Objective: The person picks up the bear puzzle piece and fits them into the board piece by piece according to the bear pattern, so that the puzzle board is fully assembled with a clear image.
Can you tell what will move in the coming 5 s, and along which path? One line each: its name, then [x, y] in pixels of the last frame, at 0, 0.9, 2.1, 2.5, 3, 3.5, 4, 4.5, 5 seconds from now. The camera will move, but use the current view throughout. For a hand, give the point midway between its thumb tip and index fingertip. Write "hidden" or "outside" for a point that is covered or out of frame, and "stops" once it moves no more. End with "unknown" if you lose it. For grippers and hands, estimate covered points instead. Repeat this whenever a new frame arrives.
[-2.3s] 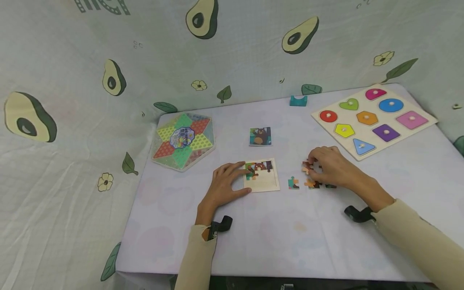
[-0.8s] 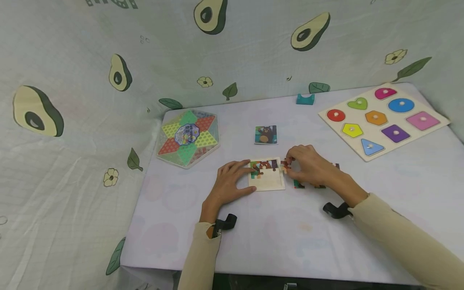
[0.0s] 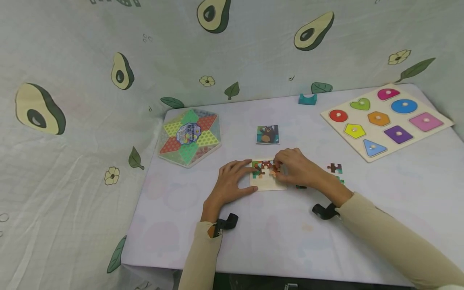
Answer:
brown and orange bear-body puzzle piece: [275, 169] [264, 170] [267, 172] stops
right hand: [280, 174] [269, 174] [277, 174] [303, 167] [326, 168] [340, 167] [346, 170] [344, 169] [342, 167]

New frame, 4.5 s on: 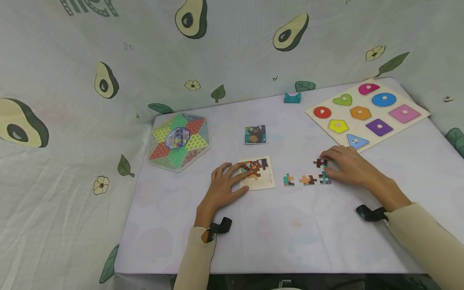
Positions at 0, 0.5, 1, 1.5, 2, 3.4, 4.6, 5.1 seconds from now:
dark brown and teal edge puzzle piece: [320, 163] [318, 160] [307, 161] [295, 162] [288, 163] [270, 168] [262, 169] [261, 171]
right hand: [328, 165] [326, 163] [315, 164] [303, 165] [296, 166] [276, 170] [266, 173] [267, 174]

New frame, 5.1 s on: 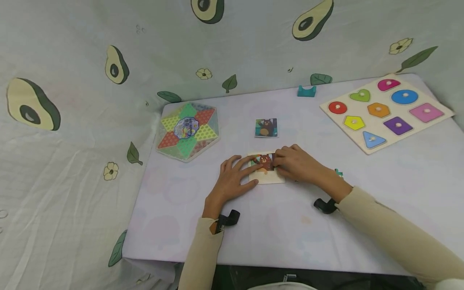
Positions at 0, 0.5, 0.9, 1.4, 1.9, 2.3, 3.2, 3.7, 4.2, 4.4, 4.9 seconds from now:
teal corner puzzle piece with orange patch: [299, 177] [299, 177] [299, 177] [299, 177] [299, 177] [298, 176] [299, 176] [298, 176] [293, 174] [289, 173] [276, 172]
left hand: [261, 174] [261, 174] [261, 174] [261, 174] [265, 173] [271, 174] [260, 175] stops
right hand: [278, 169] [276, 172] [286, 169] [301, 175] [304, 177] [303, 177] [304, 179] [304, 179] [300, 178] [296, 177] [283, 175]

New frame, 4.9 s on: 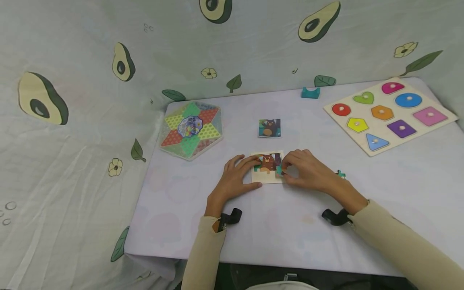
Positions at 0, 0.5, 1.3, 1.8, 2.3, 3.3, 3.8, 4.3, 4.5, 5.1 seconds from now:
teal corner puzzle piece with orange patch: [280, 172] [270, 172] [264, 173] [259, 173] stops
right hand: [287, 175] [278, 175] [270, 177] [266, 178] stops

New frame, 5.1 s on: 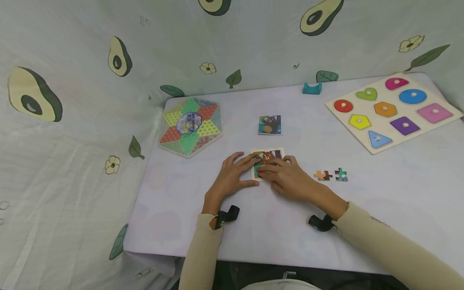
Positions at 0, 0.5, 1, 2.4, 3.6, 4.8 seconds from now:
orange and brown edge puzzle piece: [323, 175] [323, 175] hidden [324, 175] [298, 169] [276, 170]
right hand: [266, 179] [267, 178] [294, 171] [328, 177] [302, 172] [280, 173]

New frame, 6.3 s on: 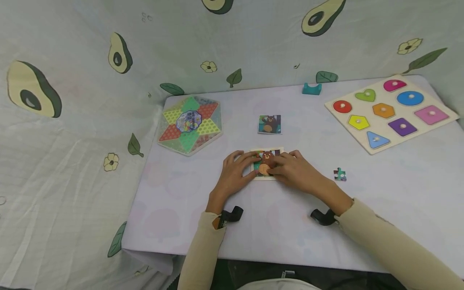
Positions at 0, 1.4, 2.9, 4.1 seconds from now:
teal and purple corner puzzle piece: [339, 174] hidden [342, 172] [317, 166]
right hand: [273, 176] [322, 168] [348, 175] [320, 169]

